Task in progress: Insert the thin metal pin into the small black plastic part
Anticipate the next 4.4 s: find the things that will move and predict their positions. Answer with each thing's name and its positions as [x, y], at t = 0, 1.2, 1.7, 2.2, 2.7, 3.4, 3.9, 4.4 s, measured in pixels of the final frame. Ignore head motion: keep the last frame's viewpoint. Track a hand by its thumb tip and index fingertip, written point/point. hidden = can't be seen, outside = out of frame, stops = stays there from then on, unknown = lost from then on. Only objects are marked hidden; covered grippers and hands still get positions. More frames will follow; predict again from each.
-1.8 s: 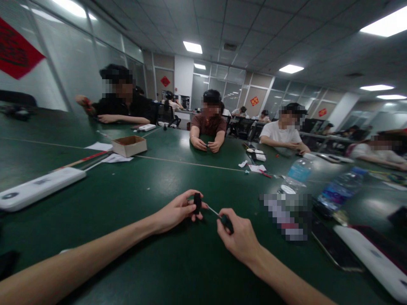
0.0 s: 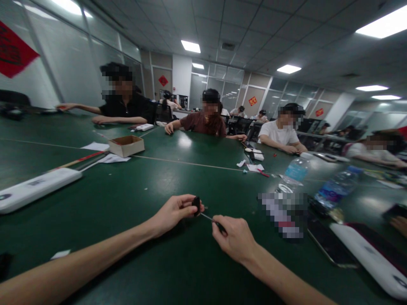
small screwdriver with dark green handle: [216, 223] [246, 197] [215, 209] [213, 207] [216, 202] [214, 205] stops
small black plastic cover: hidden [209, 211] [209, 211] [204, 206] [208, 204] [202, 205] stops
left hand: [199, 209]/[204, 204] [195, 199]/[198, 198] [196, 199]/[198, 199] [196, 198]/[198, 199] [197, 200]/[199, 198] [203, 215]/[205, 205] stops
right hand: [216, 225]/[213, 225] [241, 199]/[238, 200] [213, 216]/[210, 208] [207, 216]/[210, 203] [211, 207]/[210, 204] [207, 212]/[208, 208] stops

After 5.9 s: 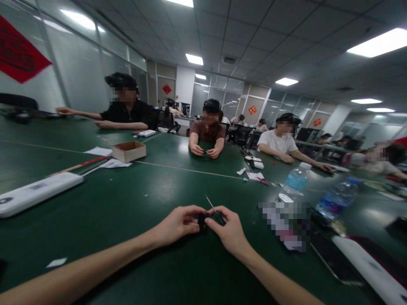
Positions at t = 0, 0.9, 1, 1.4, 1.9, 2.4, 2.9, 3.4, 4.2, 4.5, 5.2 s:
small screwdriver with dark green handle: [216, 213] [217, 212] [217, 212] [217, 214] [213, 214] [212, 216] [219, 209] [218, 211] [215, 222] stops
small black plastic device body: [202, 220] [203, 217] [203, 217] [204, 218] [200, 223] [201, 224] [200, 218] [196, 209] [195, 204] [195, 204] [197, 208]
left hand: [201, 230]/[209, 215] [204, 224]/[205, 226] [205, 224]/[205, 225] [205, 224]/[204, 226] [205, 241]/[210, 224] [205, 238]/[209, 228] [206, 225]/[209, 223] [198, 204]/[203, 206] [196, 205]/[200, 200] [197, 208]/[202, 200] [200, 210]/[205, 204]
right hand: [210, 220]/[209, 215] [210, 219]/[210, 215] [210, 219]/[210, 215] [209, 219]/[210, 216] [204, 228]/[208, 220] [203, 229]/[208, 222] [213, 210]/[213, 212] [214, 211]/[212, 216] [215, 223]/[213, 226] stops

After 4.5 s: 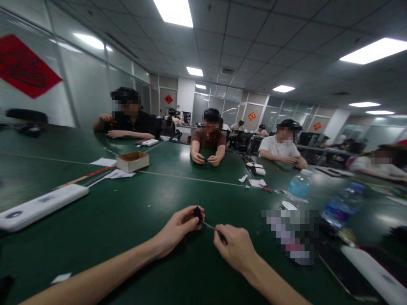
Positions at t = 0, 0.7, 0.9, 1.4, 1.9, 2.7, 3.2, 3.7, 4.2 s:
small black plastic device body: [198, 215] [199, 219] [200, 220] [200, 218] [198, 217] [199, 218] [199, 220] [205, 228] [200, 223]
left hand: [200, 220]/[204, 211] [202, 222]/[207, 215] [203, 223]/[208, 217] [203, 221]/[208, 215] [200, 217]/[204, 210] [201, 220]/[205, 210] [202, 222]/[206, 218] [207, 229]/[213, 226] [201, 219]/[206, 217]
right hand: [218, 234]/[217, 236] [218, 236]/[217, 237] [219, 236]/[218, 238] [223, 227]/[220, 230] [219, 233]/[218, 236] [218, 235]/[219, 238] [218, 236]/[220, 239] [220, 227]/[217, 230] [218, 231]/[214, 226]

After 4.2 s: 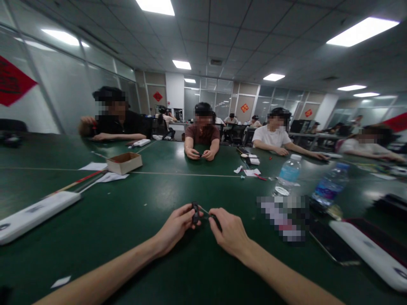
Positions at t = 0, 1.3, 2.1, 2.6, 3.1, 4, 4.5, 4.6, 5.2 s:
small screwdriver with dark green handle: [212, 217] [207, 223] [209, 228] [211, 232] [210, 227] [209, 228] [209, 231] [209, 231] [206, 228]
small black plastic device body: [195, 213] [190, 215] [188, 221] [186, 225] [188, 220] [186, 219] [184, 223] [184, 222] [187, 217]
left hand: [196, 210]/[202, 208] [192, 209]/[198, 212] [192, 211]/[199, 221] [191, 214]/[197, 228] [189, 209]/[199, 218] [185, 206]/[197, 220] [184, 207]/[195, 224] [184, 206]/[195, 224] [187, 206]/[196, 215]
right hand: [213, 219]/[210, 215] [210, 230]/[206, 221] [212, 234]/[204, 225] [213, 236]/[205, 228] [211, 231]/[205, 224] [210, 233]/[203, 225] [211, 236]/[204, 228] [211, 236]/[204, 228] [207, 232]/[202, 223]

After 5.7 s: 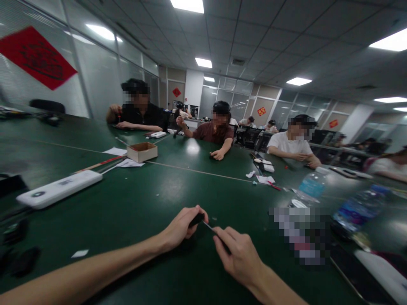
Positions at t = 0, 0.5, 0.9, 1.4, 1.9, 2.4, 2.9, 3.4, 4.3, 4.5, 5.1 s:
small screwdriver with dark green handle: [218, 236] [220, 237] [223, 231] [238, 218] [224, 226] [234, 219] [237, 220] stops
small black plastic device body: [196, 219] [196, 223] [200, 218] [197, 210] [197, 212] [203, 211] [209, 220] [215, 222] stops
small black plastic cover: hidden hidden hidden [218, 240] [221, 240] [220, 223] [219, 224] [222, 224] [217, 223] stops
left hand: [198, 206]/[207, 223] [200, 208]/[208, 228] [200, 205]/[208, 218] [198, 202]/[205, 207] [200, 203]/[206, 207] [207, 211]/[213, 206] [213, 225]/[218, 219] [215, 230]/[218, 226] [215, 232]/[217, 226] [215, 234]/[217, 227] [215, 229]/[216, 224]
right hand: [219, 241]/[212, 233] [221, 243]/[214, 234] [225, 235]/[218, 229] [232, 218]/[232, 216] [227, 244]/[224, 236] [224, 225]/[230, 227] [217, 232]/[231, 228] [220, 228]/[230, 228] [219, 228]/[230, 224] [219, 228]/[232, 226] [220, 229]/[231, 228]

